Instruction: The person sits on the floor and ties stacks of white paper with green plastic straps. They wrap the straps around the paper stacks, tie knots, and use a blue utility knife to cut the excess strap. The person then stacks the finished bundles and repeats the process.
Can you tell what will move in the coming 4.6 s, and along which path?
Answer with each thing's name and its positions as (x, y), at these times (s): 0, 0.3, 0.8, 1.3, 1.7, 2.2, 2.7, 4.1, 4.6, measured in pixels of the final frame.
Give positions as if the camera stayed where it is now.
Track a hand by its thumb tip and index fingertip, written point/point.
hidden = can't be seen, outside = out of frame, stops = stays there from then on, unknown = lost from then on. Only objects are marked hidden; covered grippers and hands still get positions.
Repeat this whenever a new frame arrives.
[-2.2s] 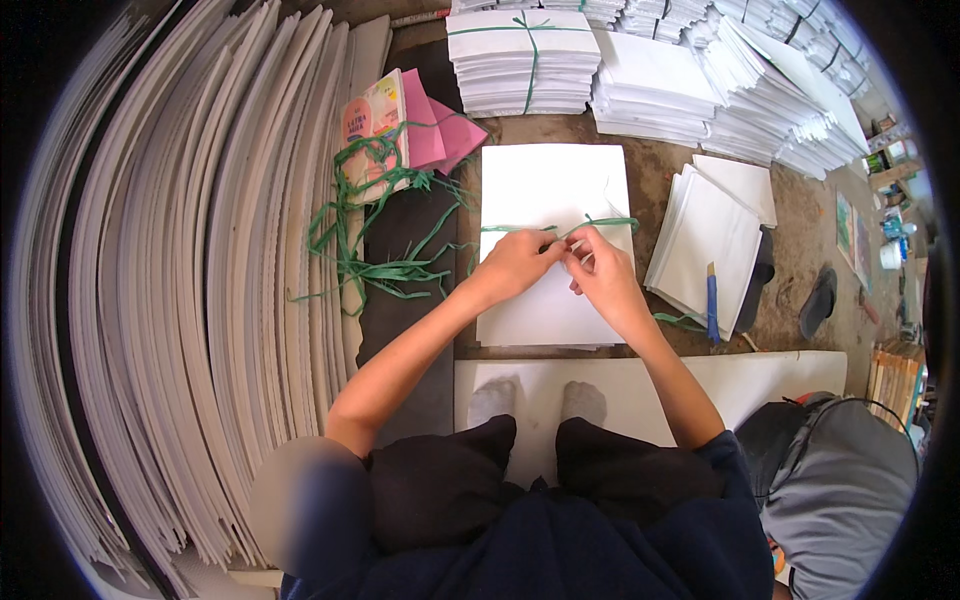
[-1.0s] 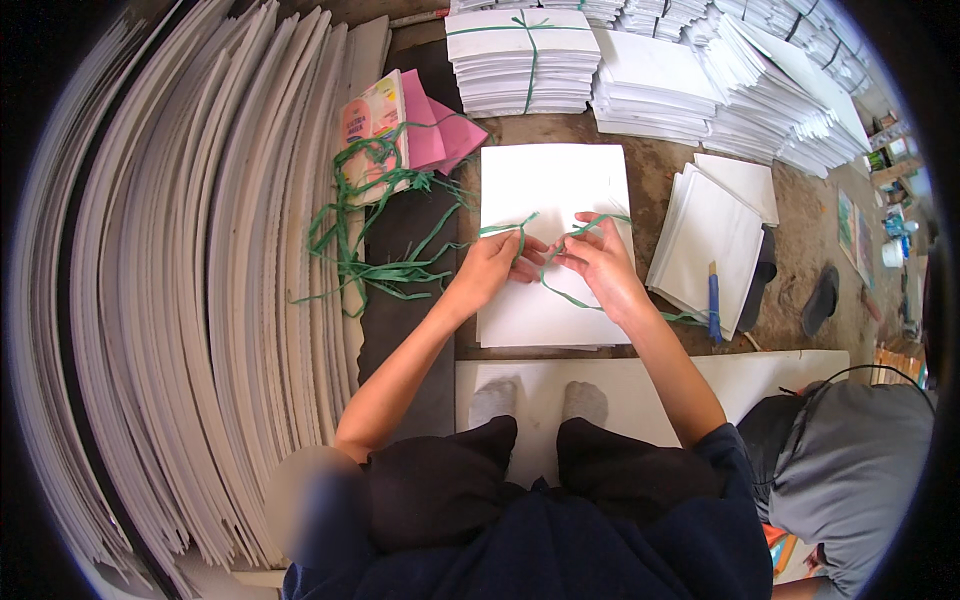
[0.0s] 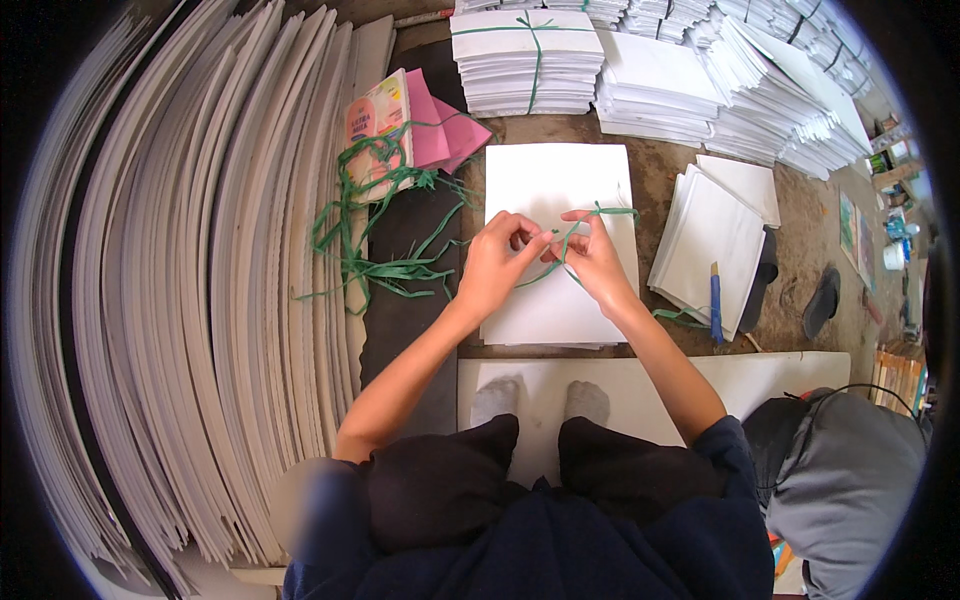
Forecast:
green plastic strap: (564, 240) (576, 229) (574, 227) (577, 230) (560, 237) (555, 233) (543, 239) (546, 230) (537, 230)
left hand: (551, 242)/(536, 236) (575, 239)/(565, 236) (518, 210)/(520, 223) (490, 239)/(476, 258) (490, 256)/(472, 276) (490, 261)/(472, 281) (482, 253)/(464, 275) (485, 244)/(519, 252) (490, 228)/(492, 213)
right hand: (557, 245)/(564, 221) (557, 245)/(566, 221) (638, 211)/(633, 198) (804, 169)/(790, 166) (737, 205)/(742, 224) (595, 247)/(591, 229) (614, 253)/(612, 243) (633, 247)/(591, 253) (648, 222)/(616, 222)

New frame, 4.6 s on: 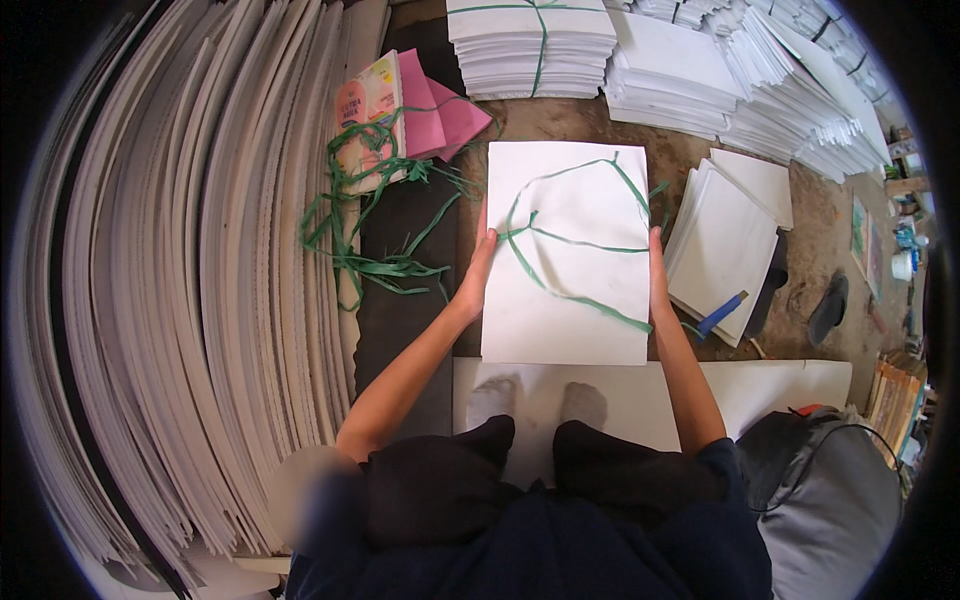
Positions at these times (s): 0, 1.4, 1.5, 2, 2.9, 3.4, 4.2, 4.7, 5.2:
stack of white paper sheets: (567, 250) (568, 248) (568, 248) (568, 248) (568, 248) (568, 248) (566, 250) (569, 210) (570, 212)
green plastic strap: (537, 229) (560, 232) (562, 231) (569, 227) (566, 231) (570, 242) (571, 216) (611, 192) (595, 198)
left hand: (486, 229)/(489, 209) (438, 207)/(467, 236) (440, 208)/(463, 242) (535, 304)/(524, 312) (549, 416)/(536, 410) (537, 386)/(537, 387) (501, 337)/(511, 333) (429, 210)/(438, 210) (427, 193)/(399, 168)
right hand: (657, 226)/(622, 221) (623, 233)/(625, 233) (640, 226)/(640, 229) (612, 144)/(615, 139) (579, 125)/(597, 139) (581, 127)/(577, 144) (625, 164)/(614, 172) (676, 249)/(659, 247) (698, 234)/(705, 226)

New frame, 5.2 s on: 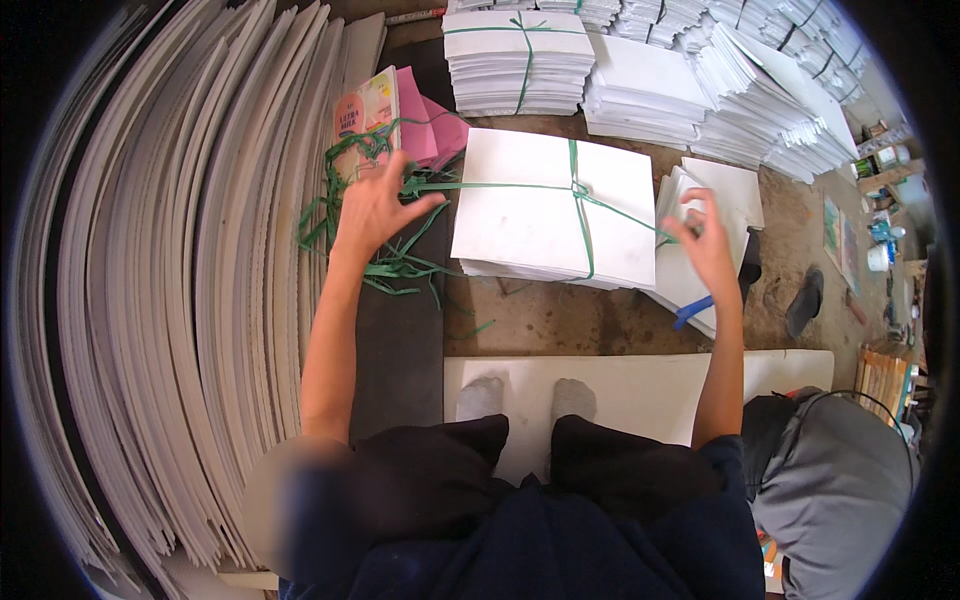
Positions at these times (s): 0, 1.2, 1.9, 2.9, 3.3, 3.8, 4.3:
green plastic strap: (578, 190) (546, 208) (581, 219) (555, 201) (547, 173) (560, 162) (584, 187)
left hand: (426, 190)/(401, 166) (457, 196)/(472, 182) (417, 149)/(419, 166) (514, 144)/(504, 133) (529, 133)/(519, 136) (520, 162)/(503, 170) (548, 197)/(535, 201)
right hand: (672, 220)/(678, 215) (531, 252)/(540, 258) (634, 229)/(650, 225) (641, 189)/(652, 187) (654, 199)/(661, 203) (673, 239)/(681, 249) (667, 254)/(679, 265)

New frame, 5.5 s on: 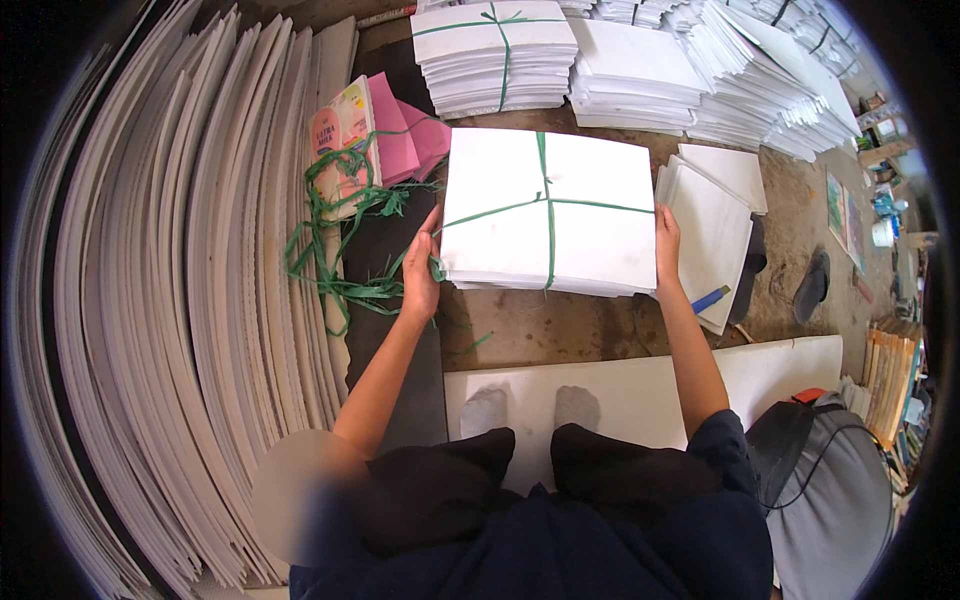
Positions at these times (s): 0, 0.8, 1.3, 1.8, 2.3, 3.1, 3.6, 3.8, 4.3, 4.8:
stack of white paper sheets: (549, 208) (556, 208) (547, 210) (547, 210) (547, 210) (547, 210) (547, 210) (547, 210) (547, 210) (542, 227)
green plastic strap: (546, 199) (550, 195) (551, 191) (554, 202) (581, 180) (546, 196) (546, 197) (547, 191) (543, 199) (541, 219)
left hand: (424, 229)/(437, 211) (412, 224)/(436, 217) (451, 160)/(433, 178) (502, 175)/(485, 170) (556, 154)/(535, 158) (465, 204)/(446, 201) (452, 206)/(438, 204) (428, 206)/(418, 202) (407, 231)/(400, 233) (440, 245)/(439, 243)
right hand: (656, 205)/(646, 210) (666, 201)/(649, 200) (695, 166)/(690, 187) (664, 187)/(657, 200) (653, 198)/(655, 212) (682, 165)/(678, 182) (684, 173)/(681, 194) (689, 173)/(684, 194) (670, 221)/(669, 236) (636, 264)/(631, 259)

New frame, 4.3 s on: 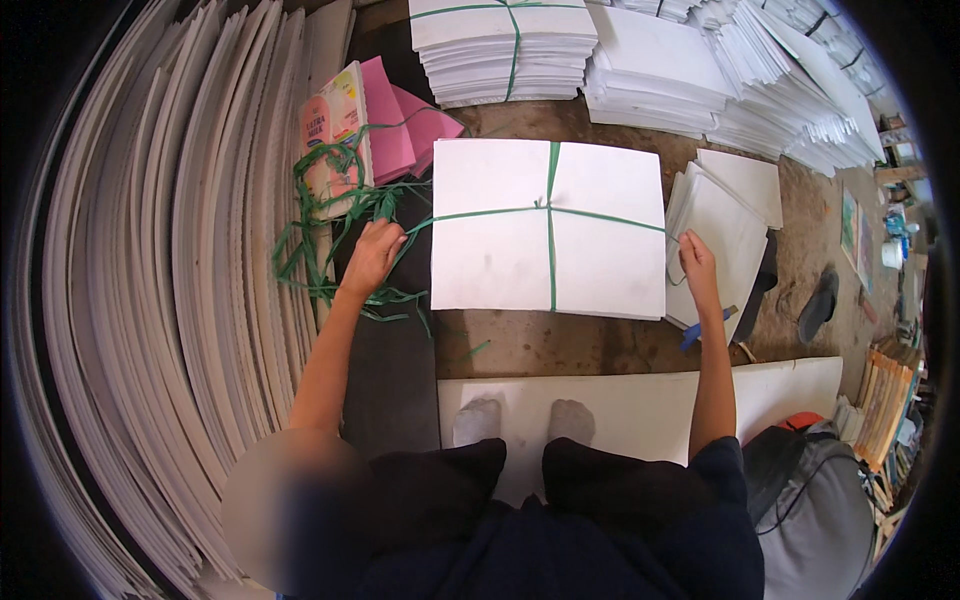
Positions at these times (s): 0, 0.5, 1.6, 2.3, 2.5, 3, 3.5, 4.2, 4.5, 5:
stack of white paper sheets: (547, 226) (544, 237) (555, 223) (540, 201) (545, 201) (547, 240) (545, 233) (551, 246) stops
green plastic strap: (547, 207) (543, 224) (572, 220) (556, 195) (560, 195) (576, 235) (567, 232) (576, 242) (574, 243) (569, 236)
left hand: (399, 237)/(392, 239) (435, 247)/(434, 245) (431, 242)/(438, 243) (454, 289)/(442, 274) (463, 288)/(450, 266) (419, 203)/(421, 225) (445, 203)/(442, 219) (537, 234)/(520, 235) (548, 242)/(529, 230) (561, 231)/(533, 215)
right hand: (681, 236)/(679, 251) (641, 276)/(637, 270) (660, 249)/(641, 252) (626, 276)/(633, 266) (616, 278)/(633, 274) (659, 219)/(670, 245) (646, 215)/(657, 240) (599, 241)/(608, 241) (595, 245)/(600, 249) (588, 251)/(581, 255)

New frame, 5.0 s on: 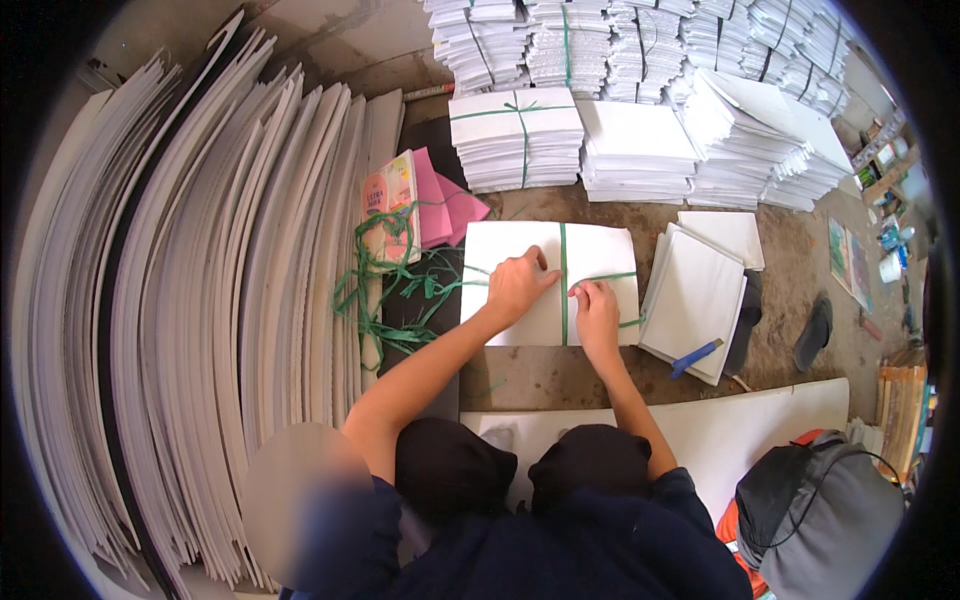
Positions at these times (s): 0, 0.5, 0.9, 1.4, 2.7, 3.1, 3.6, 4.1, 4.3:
left hand: (559, 276)/(539, 266) (570, 279)/(553, 272) (571, 275)/(561, 273) (573, 274)/(560, 273) (560, 270)/(553, 269) (563, 269)/(555, 268) stops
right hand: (579, 290)/(576, 295) (582, 296)/(583, 292) (581, 285)/(580, 275) (583, 285)/(587, 284) (576, 285)/(582, 283) (576, 272)/(584, 269) (580, 279)/(586, 274) (577, 280)/(582, 276) (575, 269)/(585, 278)

